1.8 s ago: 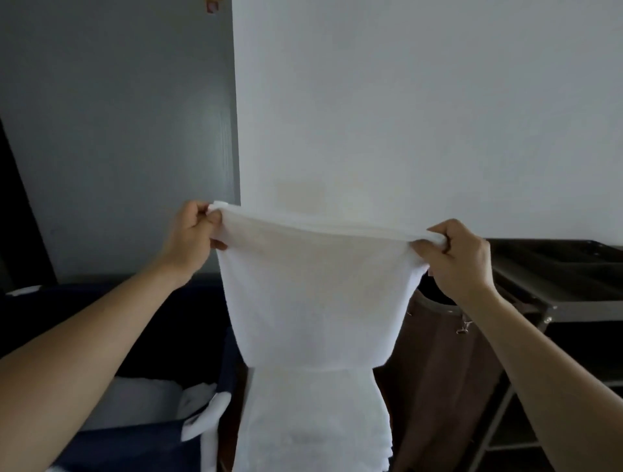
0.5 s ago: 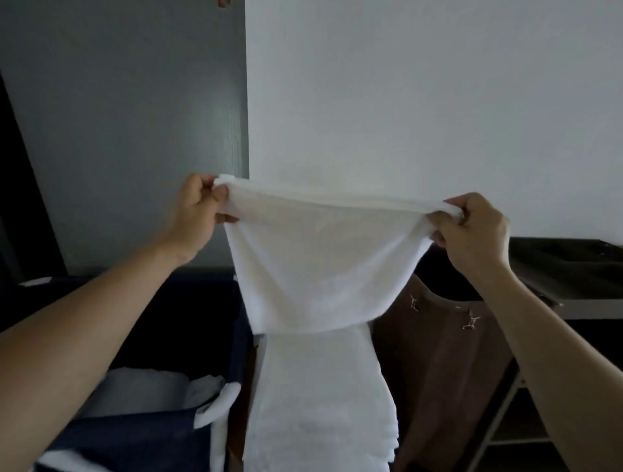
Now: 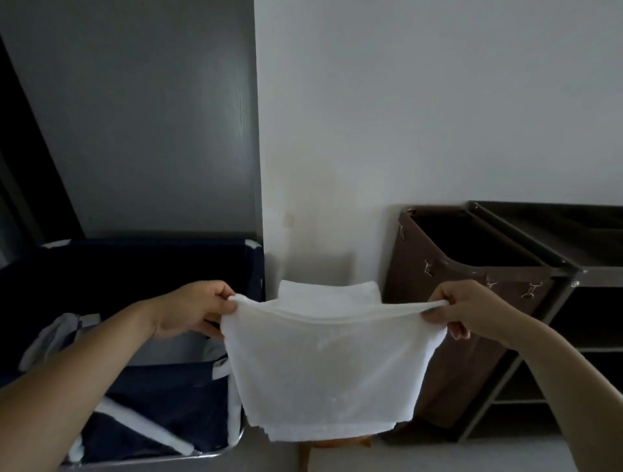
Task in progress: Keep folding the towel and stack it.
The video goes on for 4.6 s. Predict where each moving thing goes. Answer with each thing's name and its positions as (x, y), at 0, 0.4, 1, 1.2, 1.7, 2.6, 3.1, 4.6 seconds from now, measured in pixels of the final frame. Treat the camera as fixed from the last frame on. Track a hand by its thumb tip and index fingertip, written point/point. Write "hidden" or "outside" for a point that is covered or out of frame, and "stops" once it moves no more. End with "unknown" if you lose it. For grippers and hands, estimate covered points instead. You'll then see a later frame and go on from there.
white folded towel: (331, 368) (327, 340) (327, 340) (324, 346) (328, 356) (325, 345) (326, 344) (334, 318)
left hand: (236, 306)/(238, 309) (257, 277)/(257, 280) (272, 295)/(271, 298) (267, 297)/(265, 302) (282, 333)/(265, 317) (273, 369)/(271, 384) (271, 369)/(270, 379) (277, 337)/(274, 344)
right hand: (427, 317)/(435, 319) (385, 279)/(390, 283) (366, 288)/(370, 290) (359, 290)/(364, 292) (360, 308)/(378, 303) (383, 357)/(392, 378) (364, 359)/(376, 365) (382, 329)/(387, 330)

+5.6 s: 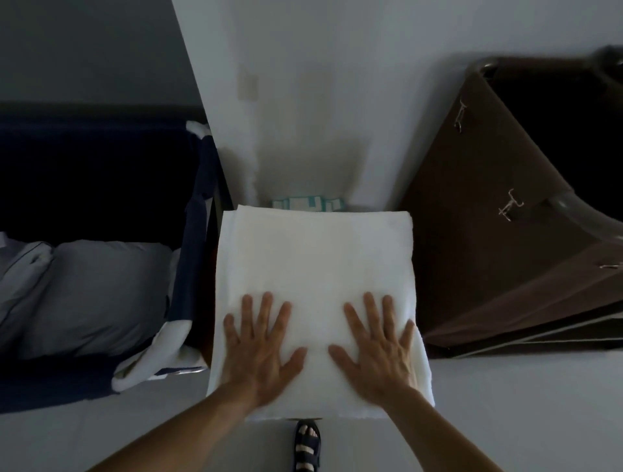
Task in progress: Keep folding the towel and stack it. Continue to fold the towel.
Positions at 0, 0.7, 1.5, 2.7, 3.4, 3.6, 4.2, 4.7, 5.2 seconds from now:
white crumpled towel: (173, 272) (173, 272) (173, 272) (173, 272) (173, 272) (173, 272) (163, 281) (92, 242) (123, 147)
left hand: (300, 351)/(283, 310) (273, 243)/(246, 219) (300, 379)/(276, 318) (92, 262)/(77, 233) (153, 299)/(151, 288) (161, 309)/(161, 298) (152, 315)/(153, 297) (103, 275)/(111, 220) (117, 178)/(111, 130)
right hand: (332, 347)/(349, 303) (343, 244)/(361, 220) (335, 372)/(354, 317) (113, 263)/(120, 216) (169, 315)/(193, 287) (170, 321)/(199, 298) (163, 315)/(174, 309) (107, 254)/(105, 238) (77, 86)/(45, 13)

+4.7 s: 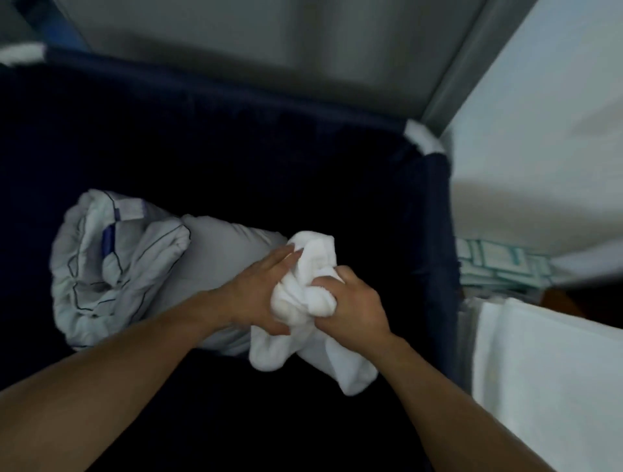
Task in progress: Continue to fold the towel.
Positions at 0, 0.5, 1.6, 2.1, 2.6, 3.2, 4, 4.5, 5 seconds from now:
white crumpled towel: (307, 302) outside hidden outside outside outside hidden hidden hidden
left hand: (294, 330)/(300, 247) outside unknown

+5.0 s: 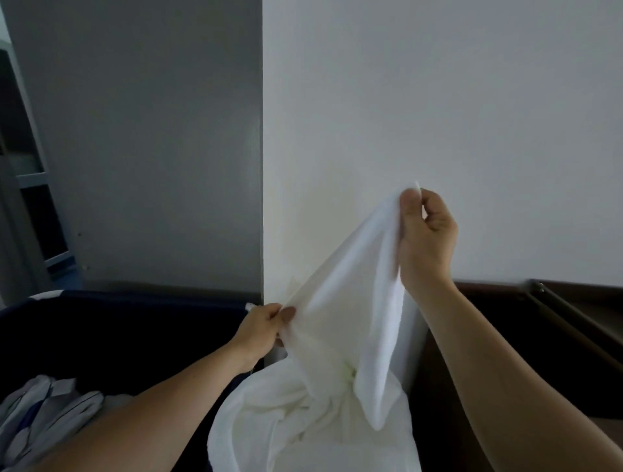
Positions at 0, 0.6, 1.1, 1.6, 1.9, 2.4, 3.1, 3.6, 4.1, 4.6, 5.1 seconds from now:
white crumpled towel: (331, 355) (328, 352) (311, 381) (336, 348) (322, 377) (339, 347) (330, 316) (327, 401) (341, 422) (344, 408) (341, 401)
left hand: (297, 304)/(293, 323) (318, 306)/(310, 319) (323, 267)/(323, 273) (228, 312)/(229, 323) (302, 259)/(293, 271) (257, 311)/(259, 316) (233, 299)/(242, 307) (320, 311)/(312, 317) (292, 380)/(287, 379) (298, 365)/(317, 299) (303, 295)/(303, 303)
right hand: (415, 188)/(402, 201) (388, 195)/(400, 218) (329, 298)/(341, 313) (423, 200)/(426, 226) (317, 294)/(320, 301) (342, 203)/(353, 221) (425, 137)/(426, 161) (317, 334)/(319, 344) (354, 333)/(358, 344) (369, 317)/(362, 319) (364, 311)/(362, 315)

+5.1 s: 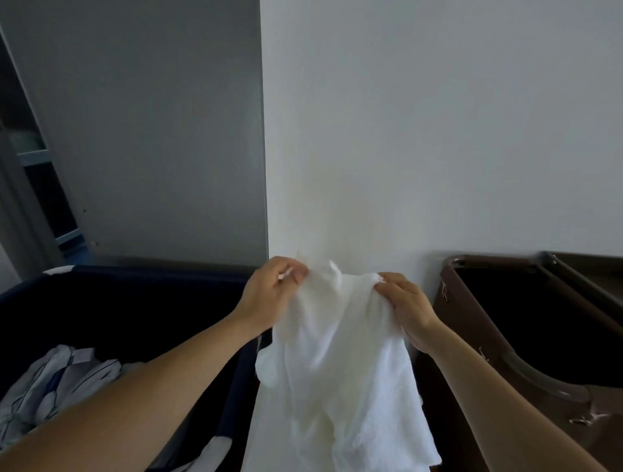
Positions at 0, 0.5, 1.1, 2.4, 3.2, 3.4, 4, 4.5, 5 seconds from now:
white crumpled towel: (346, 370) (345, 374) (345, 393) (298, 406) (273, 381) (280, 333) (311, 285) (325, 271) (307, 336)
left hand: (307, 266)/(308, 275) (335, 278)/(344, 268) (334, 288)/(329, 306) (279, 313)/(284, 312) (252, 285)/(258, 286) (231, 217)/(240, 218) (206, 150)/(212, 148) (193, 149)/(197, 152) (295, 212)/(300, 212)
right hand: (370, 282)/(368, 287) (364, 264)/(370, 292) (349, 314)/(337, 290) (274, 314)/(276, 315) (269, 322)/(282, 304) (292, 281)/(297, 263) (354, 253)/(357, 241) (383, 186)/(392, 174) (327, 290)/(331, 269)

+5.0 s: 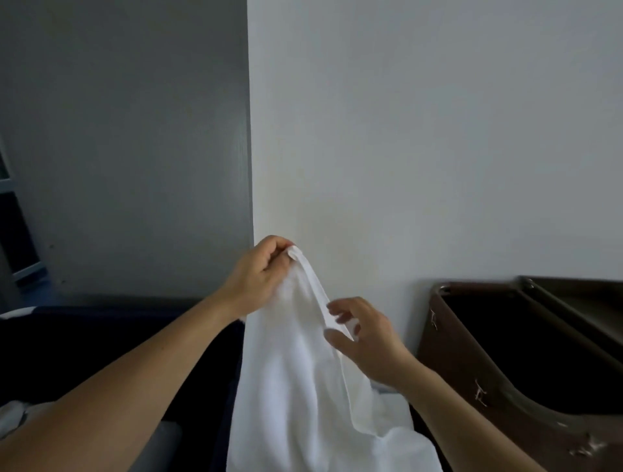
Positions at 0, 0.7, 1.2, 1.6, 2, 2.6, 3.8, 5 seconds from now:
white crumpled towel: (307, 384) (301, 386) (300, 380) (305, 381) (321, 398) (315, 407) (328, 399) (337, 383)
left hand: (291, 252)/(295, 251) (231, 231)/(237, 227) (212, 225)/(216, 220) (199, 237)/(199, 233) (260, 287)/(276, 292) (305, 289)/(296, 299) (322, 271)/(320, 276) (271, 256)/(267, 265)
right hand: (325, 331)/(327, 309) (329, 330)/(332, 338) (349, 347)/(352, 355) (360, 345)/(362, 344) (347, 323)/(346, 323) (342, 354)/(343, 349) (368, 302)/(364, 304) (450, 362)/(466, 373)

